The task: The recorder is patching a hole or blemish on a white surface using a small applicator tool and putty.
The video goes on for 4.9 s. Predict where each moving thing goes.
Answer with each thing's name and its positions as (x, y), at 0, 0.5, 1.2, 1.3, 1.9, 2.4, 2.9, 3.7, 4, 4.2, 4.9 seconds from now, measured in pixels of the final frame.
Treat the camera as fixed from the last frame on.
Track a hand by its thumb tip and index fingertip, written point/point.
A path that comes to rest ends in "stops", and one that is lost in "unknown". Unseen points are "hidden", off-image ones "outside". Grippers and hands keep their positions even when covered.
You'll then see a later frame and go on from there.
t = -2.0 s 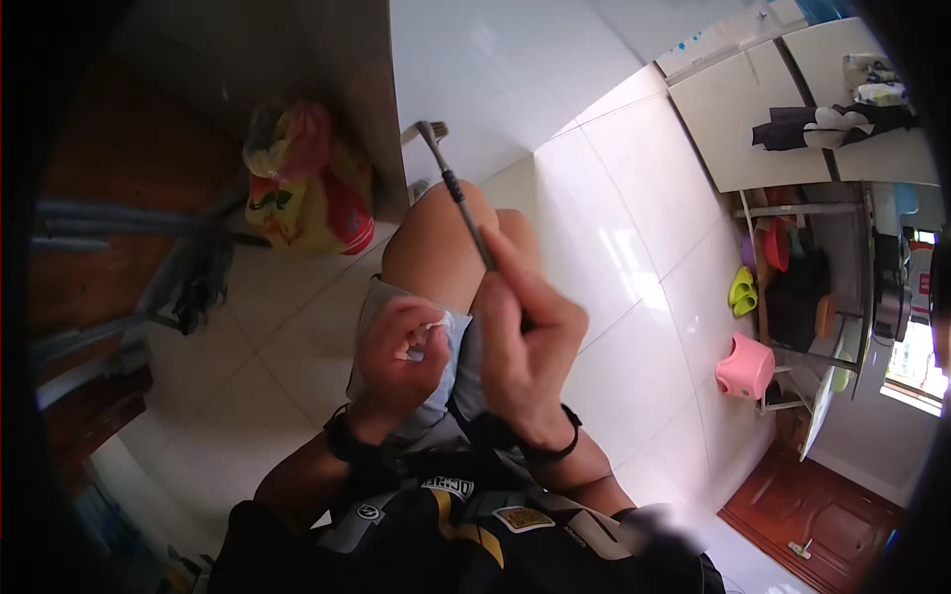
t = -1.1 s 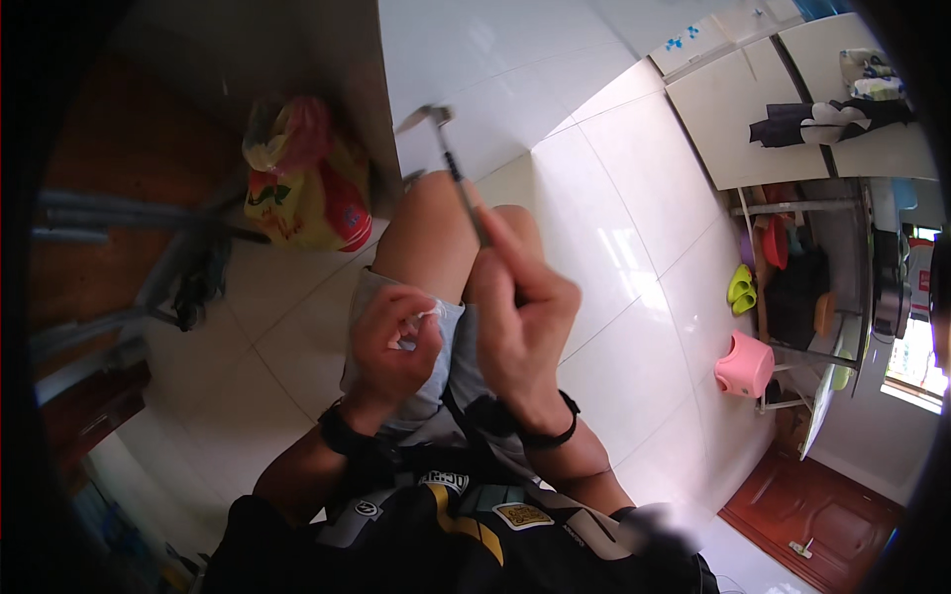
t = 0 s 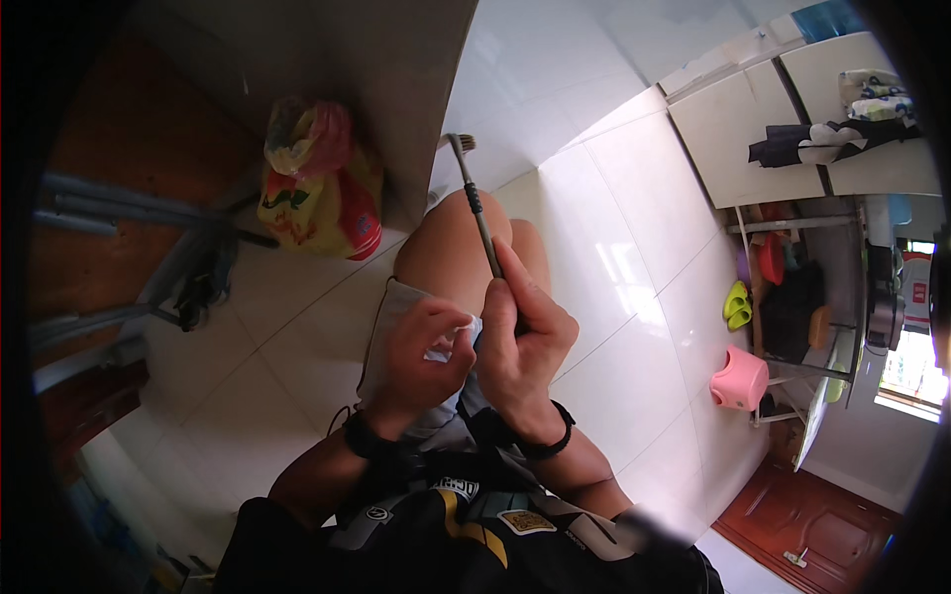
gray toothbrush: (478, 215) (495, 207) (496, 208) (512, 198) (563, 163) (580, 158) (580, 153) (685, 104) (687, 106) (578, 150) (496, 213)
crumpled white tissue: (450, 339) (431, 341) (436, 342) (450, 341) (444, 337) (444, 334) (443, 345) (448, 324) (450, 328) (425, 339) (509, 102)
left hand: (460, 330)/(463, 316) (451, 327)/(454, 314) (454, 328)/(459, 316) (464, 332)/(471, 320) (459, 331)/(464, 319) (462, 330)/(466, 320) (459, 330)/(466, 318) (448, 326)/(452, 315) (449, 329)/(454, 317) (447, 325)/(448, 314) (501, 110)/(523, 90)
right hand: (506, 285)/(503, 242) (514, 272)/(511, 230) (516, 264)/(510, 227) (529, 260)/(524, 224) (569, 218)/(563, 189) (586, 203)/(583, 176) (593, 200)/(584, 179) (690, 123)/(681, 107) (688, 127)/(669, 114) (608, 203)/(590, 181) (490, 265)/(501, 228)

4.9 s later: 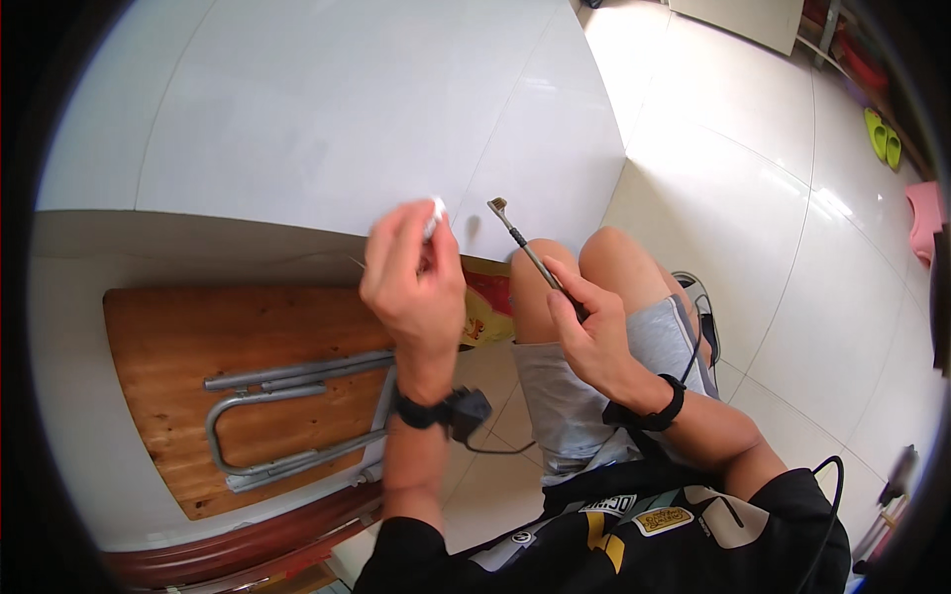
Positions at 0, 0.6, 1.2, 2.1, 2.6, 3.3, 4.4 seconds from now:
gray toothbrush: (532, 257) (570, 228) (585, 214) (506, 256) (461, 231) (427, 246) (270, 191)
crumpled white tissue: (434, 212) (490, 167) (523, 143) (487, 381) (500, 374) (503, 382) (522, 379)
left hand: (438, 217)/(429, 202) (508, 80)/(509, 84) (516, 140)/(516, 132) (479, 381)/(476, 370) (483, 377)/(483, 366) (491, 380)/(491, 372) (510, 374)/(515, 366)
right hand: (553, 297)/(546, 263) (580, 261)/(576, 236) (596, 246)/(587, 227) (545, 304)/(520, 265) (509, 298)/(483, 248) (482, 305)/(451, 259) (354, 265)/(277, 195)

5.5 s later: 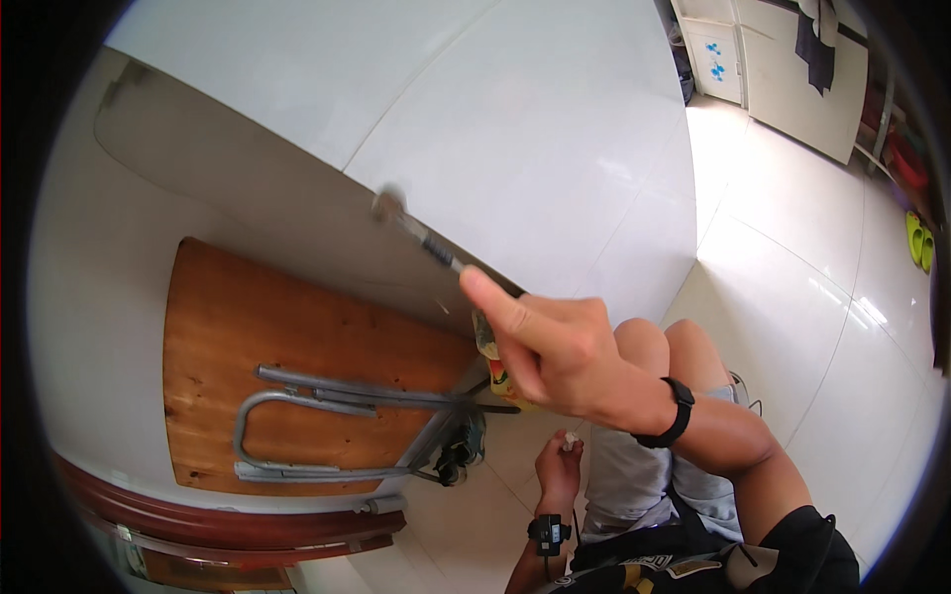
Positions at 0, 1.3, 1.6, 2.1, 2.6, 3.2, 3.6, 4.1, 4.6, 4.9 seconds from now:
gray toothbrush: (453, 263) (538, 239) (517, 188) (556, 189) (591, 315) (620, 302) (629, 297) (631, 293) (597, 275) (584, 318)
crumpled white tissue: (571, 440) (567, 439) (569, 436) (509, 405) (439, 123) (526, 201) (561, 236) (590, 268) (556, 424) (561, 423)
left hand: (560, 435)/(564, 428) (559, 432)/(561, 428) (560, 431)/(562, 425) (505, 411)/(500, 396) (452, 120)/(462, 92) (458, 56)/(478, 36) (524, 143)/(539, 126) (579, 266)/(591, 257) (559, 420)/(561, 413) (560, 428)/(559, 421)
right hand: (511, 324)/(473, 266) (563, 276)/(544, 226) (554, 247)/(534, 196) (581, 238)/(566, 197) (611, 345)/(607, 317) (630, 333)/(628, 308) (644, 325)/(638, 296) (646, 332)/(638, 299) (619, 329)/(615, 288) (617, 360)/(610, 322)

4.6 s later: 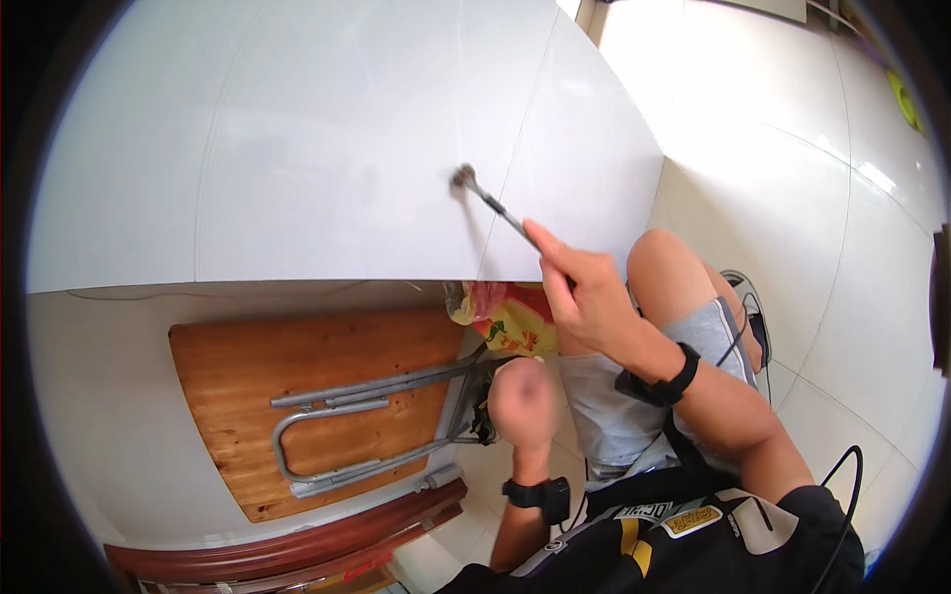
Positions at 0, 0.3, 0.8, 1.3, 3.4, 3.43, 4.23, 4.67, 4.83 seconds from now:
gray toothbrush: (511, 220) (514, 266) (551, 230) (569, 236) (533, 219) (531, 216) (553, 228) (585, 226) (585, 225)
right hand: (553, 267)/(534, 228) (562, 298)/(542, 262) (570, 282)/(561, 251) (578, 275)/(566, 257) (581, 251)/(570, 223) (576, 252)/(567, 224) (580, 265)/(568, 240) (600, 255)/(598, 249) (599, 253)/(593, 240)

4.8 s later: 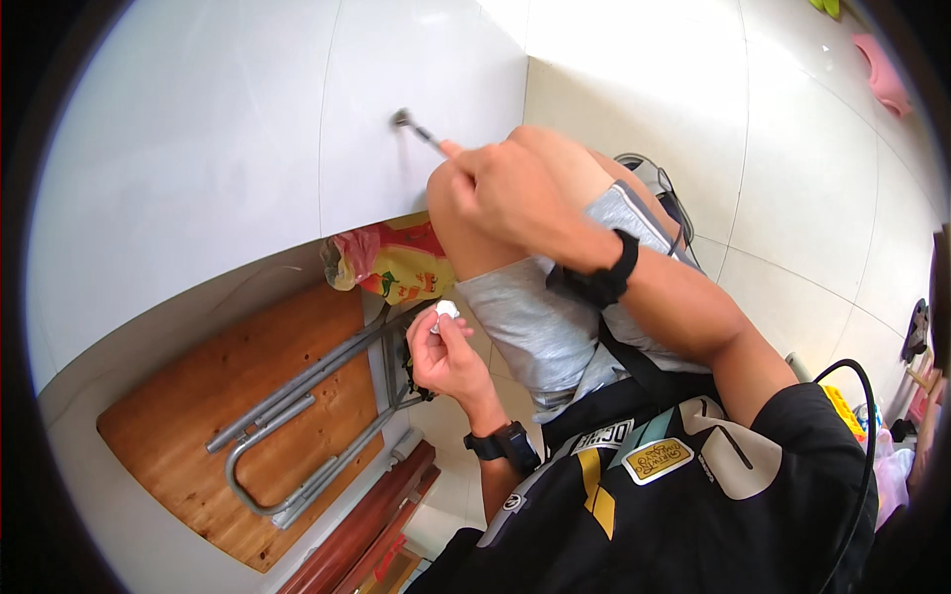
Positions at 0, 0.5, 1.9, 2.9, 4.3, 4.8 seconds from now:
gray toothbrush: (437, 146) (454, 145) (515, 68) (488, 131) (453, 71) (464, 35)
crumpled white tissue: (444, 312) (443, 312) (415, 132) hidden (544, 212) (541, 209)
left hand: (443, 317)/(437, 310) (439, 319)/(432, 310) (412, 129)/(406, 115) (538, 218)/(545, 217) stops
right hand: (461, 172)/(452, 160) (476, 163)/(478, 170) (542, 72)/(526, 57) (504, 135)/(510, 141) (486, 90)/(481, 88) (486, 52)/(493, 58)

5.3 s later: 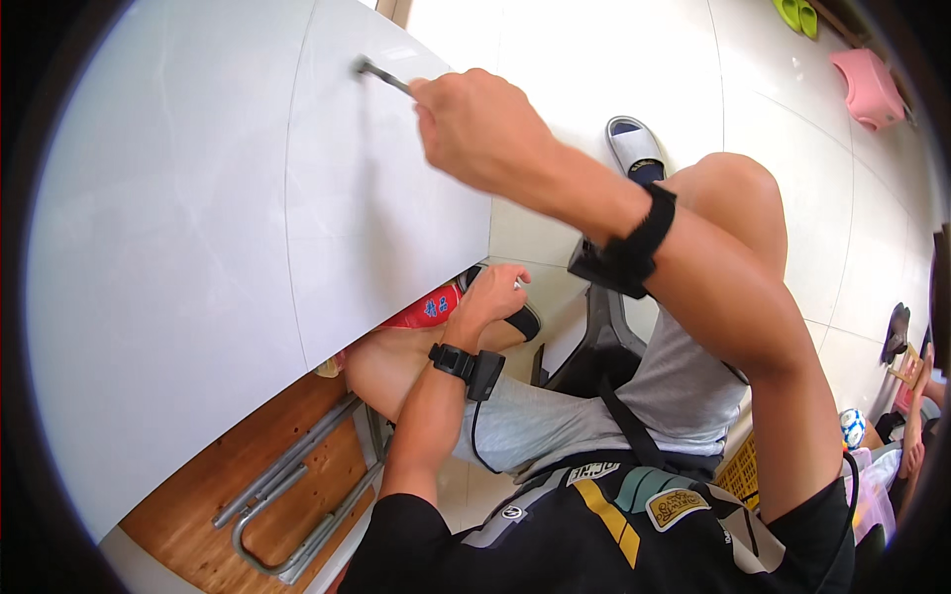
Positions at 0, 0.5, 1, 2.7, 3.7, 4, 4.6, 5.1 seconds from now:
gray toothbrush: (404, 88) (341, 55) (374, 36) (432, 124) (418, 132) (436, 170) (403, 208) (398, 237)
crumpled white tissue: (517, 284) (517, 244) hidden (420, 180) (418, 175) (462, 188) (484, 197) (499, 203)
left hand: (516, 292)/(523, 284) (518, 246)/(525, 236) (557, 239)/(550, 236) (450, 199)/(426, 174) (453, 198)/(421, 172) (495, 205)/(479, 178) (517, 212)/(498, 192) (514, 224)/(492, 208)
right hand: (430, 114)/(431, 111) (381, 84)/(370, 78) (402, 74)/(393, 49) (457, 142)/(450, 153) (443, 148)/(441, 156) (454, 180)/(446, 182) (432, 231)/(413, 225) (431, 267)/(435, 271)

